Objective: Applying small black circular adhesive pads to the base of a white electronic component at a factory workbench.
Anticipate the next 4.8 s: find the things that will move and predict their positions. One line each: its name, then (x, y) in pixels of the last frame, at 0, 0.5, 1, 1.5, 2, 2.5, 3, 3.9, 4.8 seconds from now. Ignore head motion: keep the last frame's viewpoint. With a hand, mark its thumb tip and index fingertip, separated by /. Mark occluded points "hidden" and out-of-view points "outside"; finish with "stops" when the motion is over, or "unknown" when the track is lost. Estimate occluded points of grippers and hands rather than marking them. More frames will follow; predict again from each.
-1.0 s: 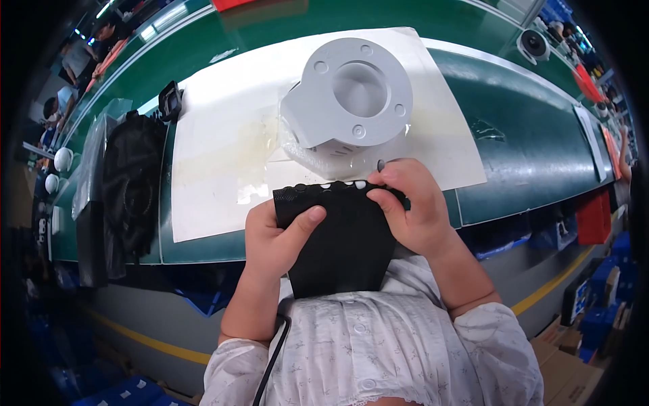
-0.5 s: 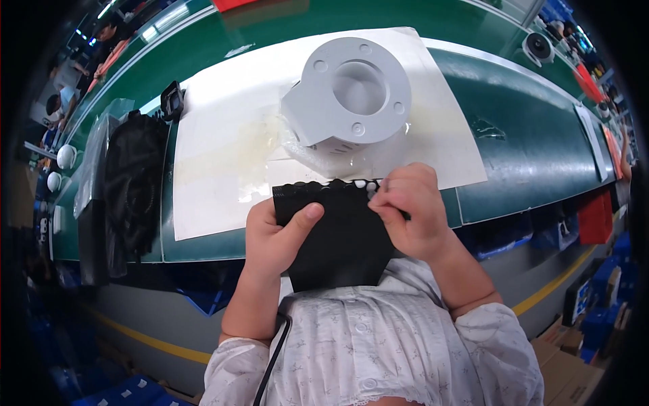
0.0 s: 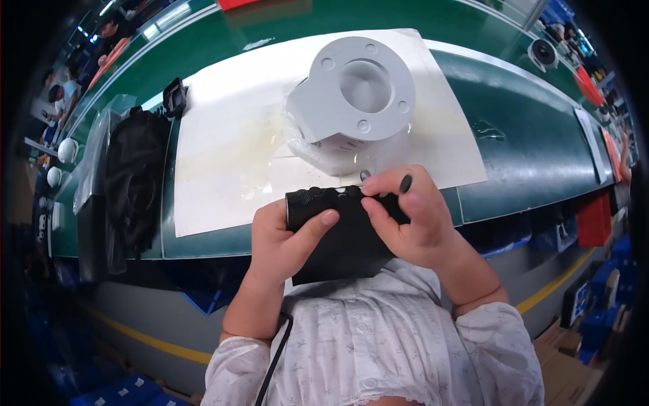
white desk fan: (351, 98) (351, 98) (350, 105) (339, 93) (334, 87) (329, 77) (351, 77) (347, 63) (326, 39)
black sheet of adhesive pads: (343, 231) (376, 221) (380, 220) (383, 218) (386, 215) (385, 216) (379, 214) (367, 216) (377, 211)
small black round pad: hidden (395, 51) (376, 52) stops
small black round pad: (365, 175) (401, 14) (354, 31) (334, 85) (341, 82) (338, 80) (337, 72) stops
small black round pad: (406, 184) outside (364, 15) (316, 1) outside (360, 29) (405, 114) hidden hidden
left hand: (332, 213)/(331, 204) (356, 217)/(343, 191) (355, 219)/(342, 191) (360, 218)/(347, 191) (360, 214)/(351, 175) (361, 211)/(350, 170) (358, 207)/(348, 177) (356, 195)/(354, 171) unknown
right hand: (367, 199)/(371, 177) (420, 51)/outside (390, 74)/(353, 15) (354, 77)/(330, 1) (352, 74)/outside (367, 102)/(357, 40) (414, 116)/(410, 111) (381, 182)/(388, 173) (389, 146)/(383, 131)

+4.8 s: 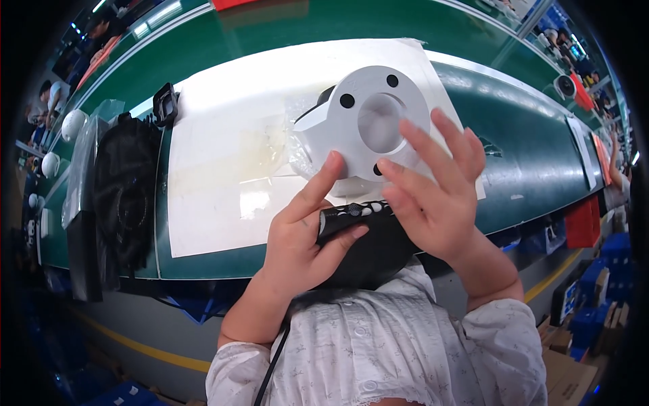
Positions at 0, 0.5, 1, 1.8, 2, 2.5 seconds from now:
white desk fan: (365, 128) outside outside outside stops
black sheet of adhesive pads: (376, 244) (382, 241) (400, 242) (298, 217) (231, 192) (240, 197)
right hand: (396, 187)/(391, 170) (398, 91)/(387, 75) (364, 28)/(367, 24) (397, 75)/(398, 61) (399, 76)/(398, 60) (411, 92)/(409, 77)

